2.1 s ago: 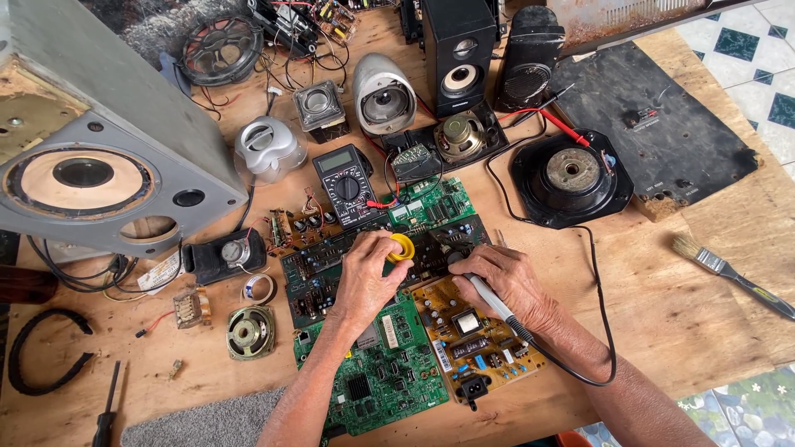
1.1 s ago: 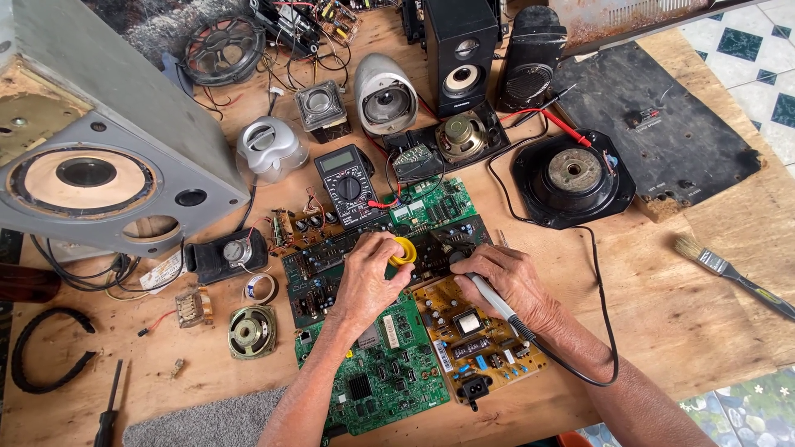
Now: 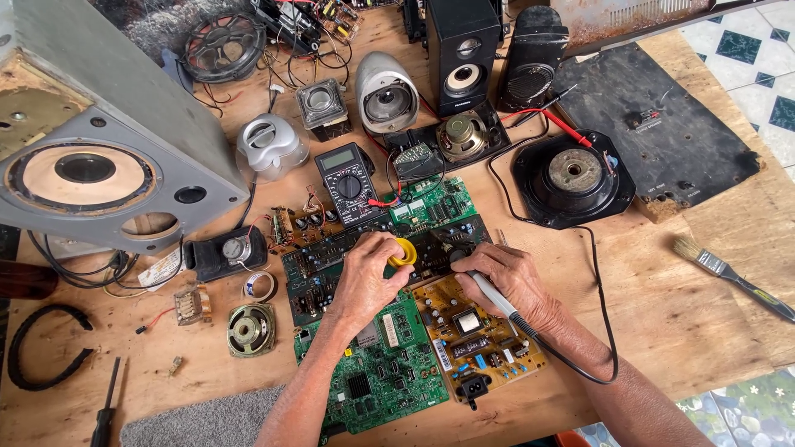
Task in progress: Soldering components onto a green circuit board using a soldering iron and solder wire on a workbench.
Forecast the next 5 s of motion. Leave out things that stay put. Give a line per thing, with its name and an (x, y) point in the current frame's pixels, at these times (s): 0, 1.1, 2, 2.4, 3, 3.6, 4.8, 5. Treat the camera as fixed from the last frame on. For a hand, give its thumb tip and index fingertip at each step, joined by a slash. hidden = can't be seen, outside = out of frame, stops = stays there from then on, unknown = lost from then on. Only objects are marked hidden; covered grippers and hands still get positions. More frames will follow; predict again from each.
yellow solder wire spool: (401, 253) (343, 251) (318, 305) (318, 312) (298, 314) (322, 309) stops
white-handled soldering iron: (489, 289) (452, 166) (430, 207) (427, 216) (401, 209) (400, 221) stops
left hand: (407, 266)/(397, 261) (352, 260)/(342, 254) (326, 315)/(315, 314) (326, 325)/(314, 318) (310, 324)/(289, 308) (331, 322)/(313, 304) (339, 322)/(314, 294) (338, 324)/(314, 297)
right hand: (458, 269)/(453, 266) (421, 175)/(418, 177) (410, 214)/(405, 212) (401, 223)/(399, 226) (376, 222)/(378, 227) (371, 232)/(377, 232) (369, 236)/(372, 232) (367, 234)/(370, 231)

